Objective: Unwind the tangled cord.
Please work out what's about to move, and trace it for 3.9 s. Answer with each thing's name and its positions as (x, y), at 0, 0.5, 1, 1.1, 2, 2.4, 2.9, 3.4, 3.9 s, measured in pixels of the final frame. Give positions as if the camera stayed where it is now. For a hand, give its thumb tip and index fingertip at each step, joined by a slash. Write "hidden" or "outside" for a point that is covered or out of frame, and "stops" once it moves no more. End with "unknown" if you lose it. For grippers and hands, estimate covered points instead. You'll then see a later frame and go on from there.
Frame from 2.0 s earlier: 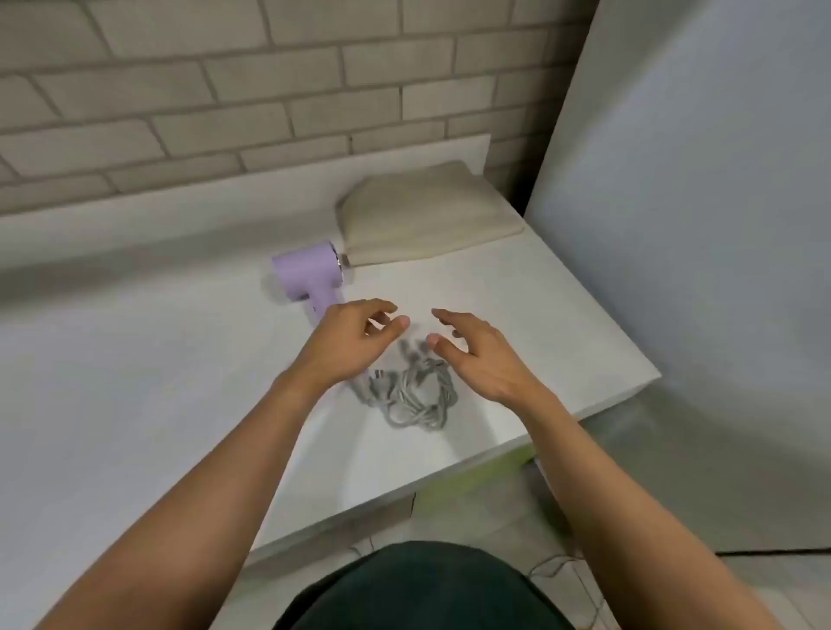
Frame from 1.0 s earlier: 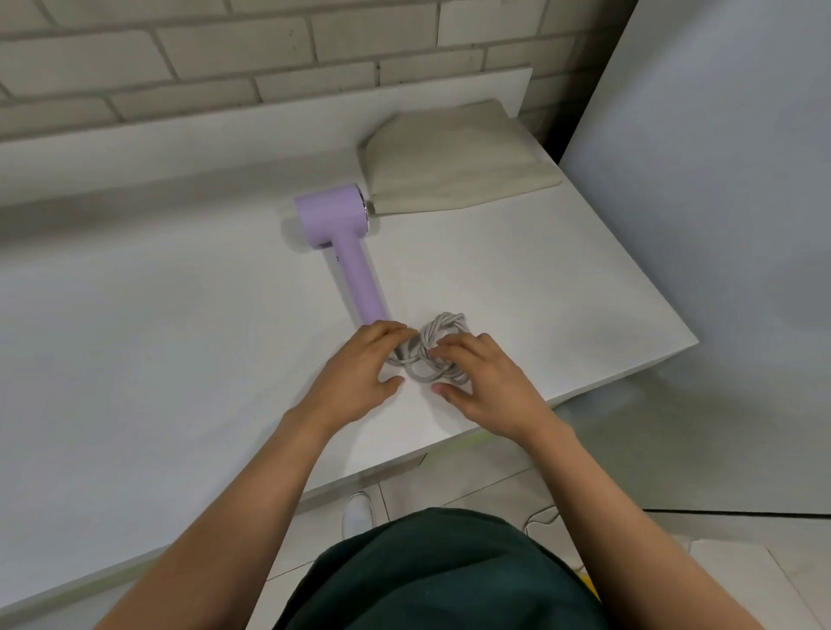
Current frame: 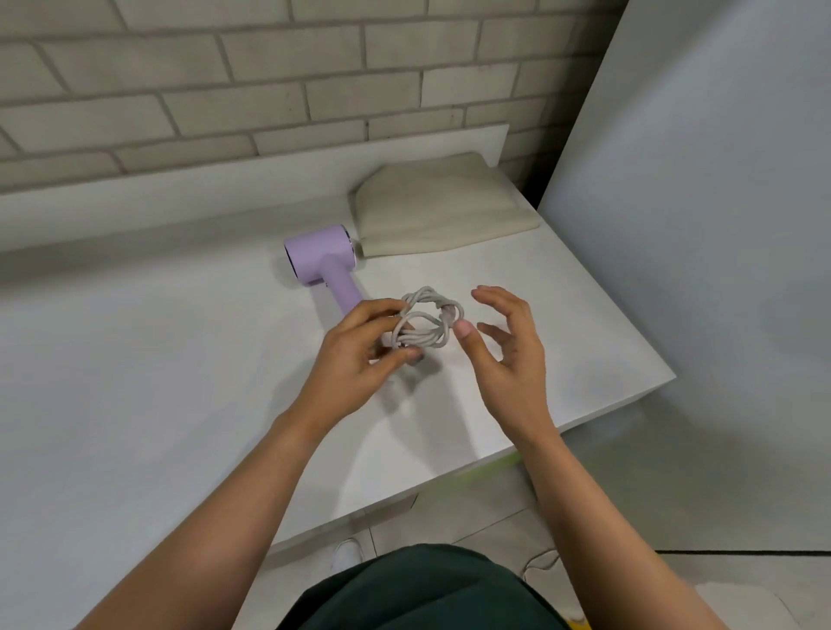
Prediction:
grey coiled power cord: (423, 320) (397, 311) (399, 335) (401, 335) (405, 312) (409, 321) (403, 309) (395, 302) (392, 299)
left hand: (413, 347)/(412, 318) (389, 327)/(387, 305) (427, 378)/(419, 321) (431, 360)/(422, 327) (395, 272)/(407, 302) (393, 278)/(401, 280) (388, 273)/(399, 288) (377, 266)/(395, 266) (372, 272)/(392, 267)
right hand: (460, 323)/(471, 295) (397, 356)/(404, 335) (418, 303)/(430, 310) (420, 294)/(423, 289) (418, 316)/(414, 272) (441, 275)/(443, 280) (441, 255)/(436, 255) (439, 260)/(431, 262) (471, 230)/(475, 200)

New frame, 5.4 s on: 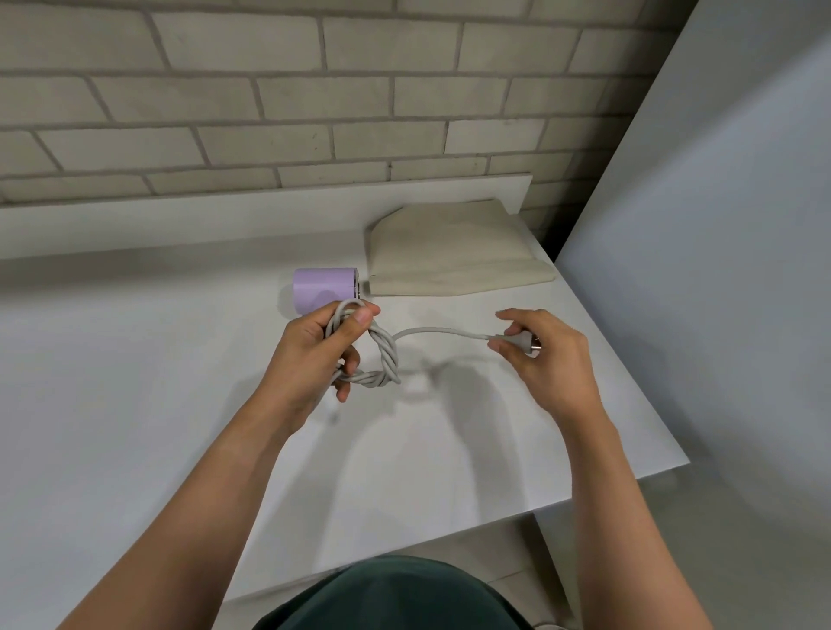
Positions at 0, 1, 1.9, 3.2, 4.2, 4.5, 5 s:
grey coiled power cord: (370, 344) (368, 334) (378, 325) (392, 348) (400, 360) (389, 358) (396, 361)
left hand: (366, 311)/(379, 316) (365, 292)/(380, 300) (385, 288)/(383, 302) (411, 337)/(412, 323) (401, 351)/(404, 348) (388, 329)/(392, 328) (411, 358)/(409, 359)
right hand: (495, 342)/(499, 322) (411, 359)/(406, 315) (397, 328)/(397, 305) (426, 335)/(404, 309) (472, 272)/(468, 264) (466, 299)/(466, 271) (477, 342)/(462, 347)

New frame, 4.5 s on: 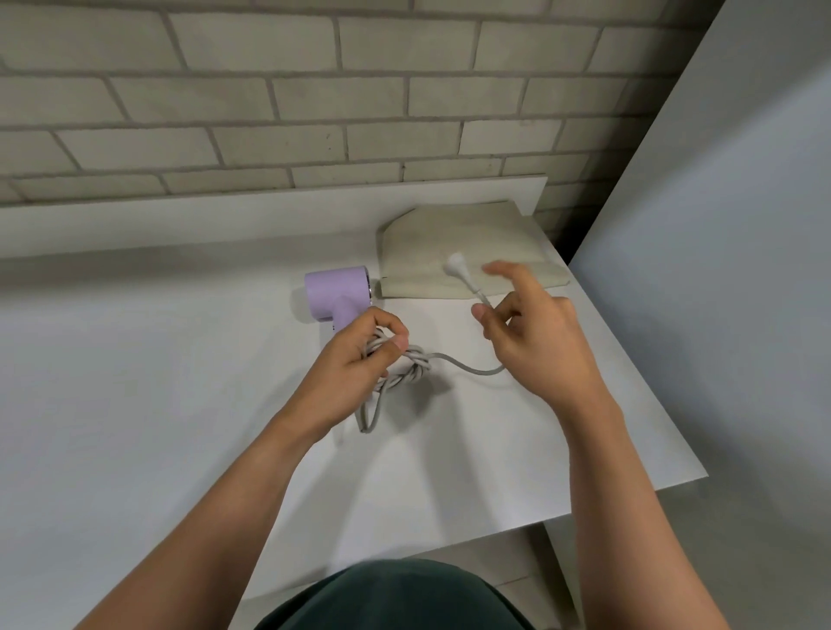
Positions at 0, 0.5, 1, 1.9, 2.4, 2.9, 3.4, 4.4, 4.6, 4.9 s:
grey coiled power cord: (401, 364) (408, 366) (418, 365) (429, 363) (433, 361) (432, 360) (424, 348) (424, 361) (425, 359) (418, 368)
purple hair dryer: (340, 299) (342, 302) (342, 302) (340, 293) (341, 286) (341, 275) stops
left hand: (401, 335)/(405, 333) (424, 365)/(422, 367) (421, 393)/(430, 398) (389, 319)/(416, 324) (418, 325)/(433, 343) (410, 334)/(429, 316) (378, 310)/(392, 295) (408, 325)/(426, 302) (390, 300)/(395, 298) (356, 322)/(373, 306)
right hand: (481, 306)/(481, 277) (490, 348)/(474, 352) (453, 322)/(449, 332) (450, 338)/(452, 337) (436, 336)/(445, 336) (440, 349)/(442, 337) (446, 325)/(430, 317) (433, 339)/(413, 330) (433, 338)/(419, 325) (428, 351)/(413, 347)

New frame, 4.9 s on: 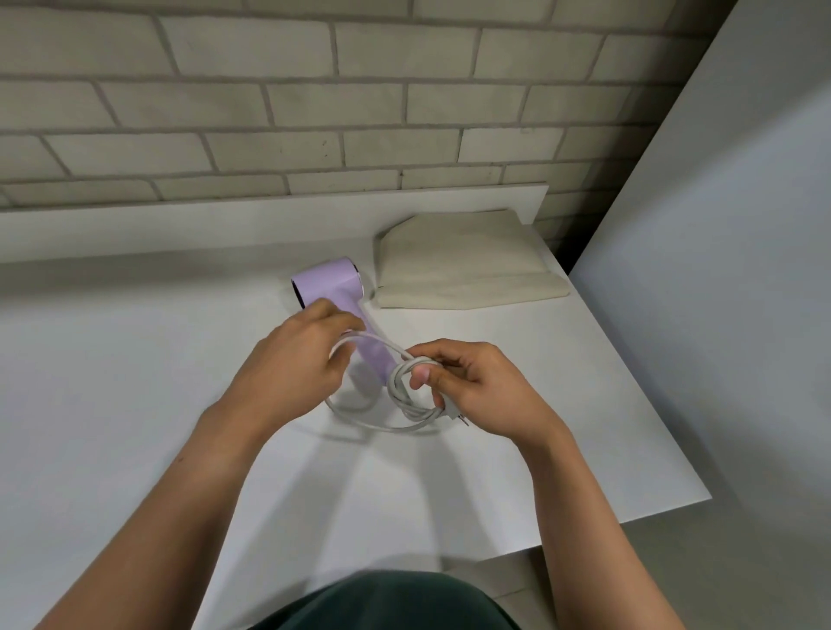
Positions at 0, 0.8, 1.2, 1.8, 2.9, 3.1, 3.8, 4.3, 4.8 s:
grey coiled power cord: (412, 387) (407, 399) (409, 405) (407, 409) (362, 371) (364, 384) (357, 420) stops
purple hair dryer: (334, 292) (327, 304) (330, 311) (330, 311) (326, 299) (324, 303) (326, 312) (330, 308) (327, 303)
left hand: (348, 339)/(366, 322) (342, 351)/(364, 340) (295, 392)/(318, 395) (345, 437)/(344, 390) (344, 352)/(342, 312) (345, 345)/(369, 348) (347, 370)/(363, 376) (337, 338)/(339, 350) (366, 372)/(382, 337)
right hand: (423, 370)/(407, 365) (414, 372)/(401, 370) (432, 370)/(419, 369) (408, 381)/(394, 381) (414, 380)/(406, 383) (403, 384)/(403, 383) (387, 406)/(383, 393) (381, 398)/(381, 385) (388, 389)/(371, 379)

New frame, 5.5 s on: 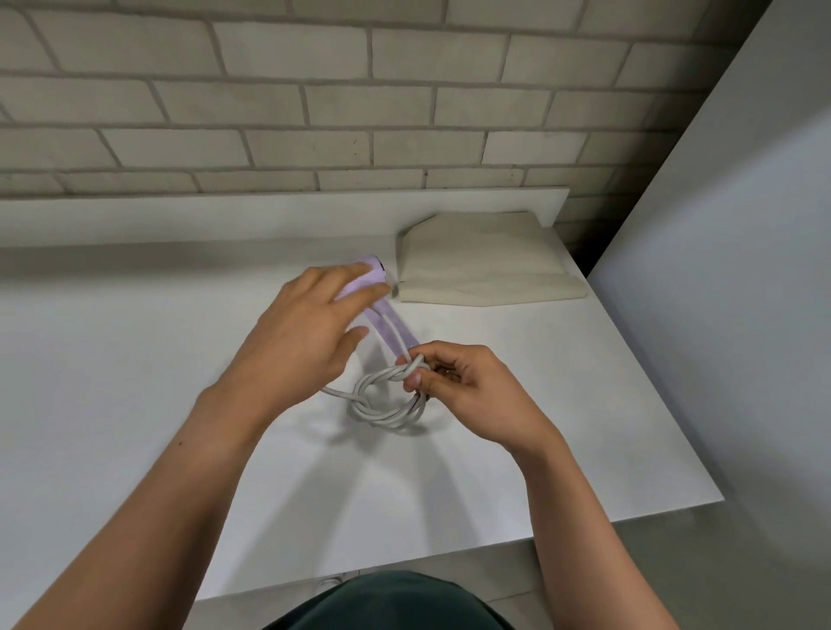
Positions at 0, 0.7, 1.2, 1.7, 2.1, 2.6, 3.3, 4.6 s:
grey coiled power cord: (388, 392) (392, 389) (391, 372) (395, 382) (398, 374) (410, 384) (416, 389) (408, 388)
purple hair dryer: (366, 284) (366, 284) (362, 287) (358, 288) (362, 291) (363, 296) (360, 297) (356, 308)
left hand: (359, 334)/(379, 296) (347, 321)/(350, 276) (357, 290)/(345, 302) (397, 342)/(414, 336) (356, 333)/(372, 338) (341, 394)/(352, 402) (375, 416)/(375, 367) (360, 363)/(373, 357)
right hand: (415, 373)/(401, 367) (421, 369)/(403, 363) (425, 352)/(414, 349) (423, 358)/(412, 355) (430, 358)/(420, 341) (436, 353)/(429, 324) (422, 366)/(415, 362) (421, 366)/(421, 349)

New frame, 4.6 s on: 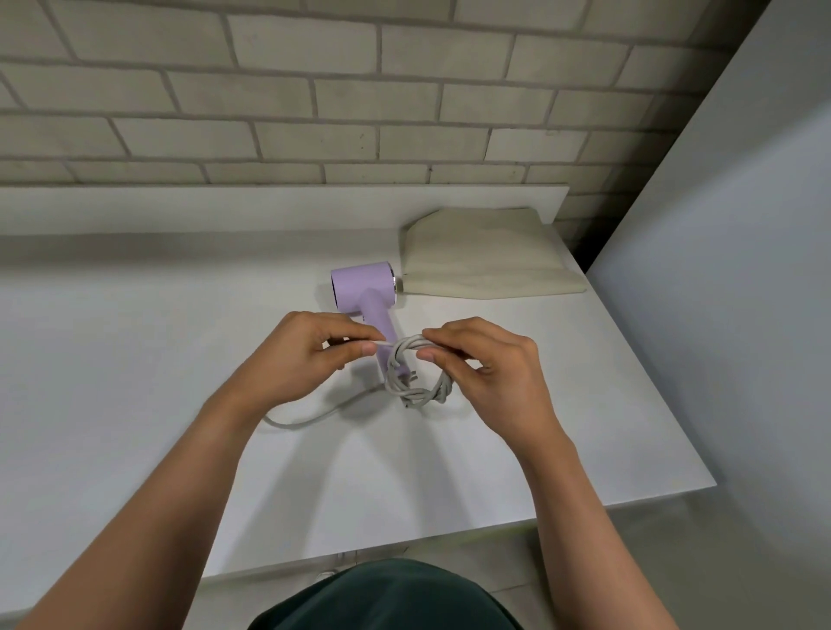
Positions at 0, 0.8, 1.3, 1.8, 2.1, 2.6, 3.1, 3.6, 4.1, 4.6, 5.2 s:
grey coiled power cord: (417, 370) (428, 379) (430, 386) (436, 361) (439, 371) (435, 364) (443, 371) (434, 368) (427, 374) (416, 387) (409, 389)
purple hair dryer: (367, 294) (368, 308) (371, 311) (371, 301) (372, 302) (373, 301) (376, 300) (371, 300) (361, 299) (353, 298) (370, 295)
left hand: (371, 346)/(383, 341) (418, 359)/(418, 372) (421, 358)/(410, 362) (418, 339)/(409, 345) (428, 345)/(417, 350) (416, 345)/(413, 351) (426, 352)/(436, 352) (417, 352)/(420, 363) (418, 364)/(420, 364) (411, 367)/(424, 366) (409, 353)/(423, 354)
right hand: (430, 348)/(431, 333) (452, 340)/(449, 335) (446, 343)/(448, 343) (494, 330)/(487, 305) (453, 337)/(452, 326) (518, 289)/(518, 272) (452, 339)/(448, 333) (539, 284)/(537, 252) (474, 294)/(473, 291) (549, 283)/(549, 266) (577, 320)/(562, 313)

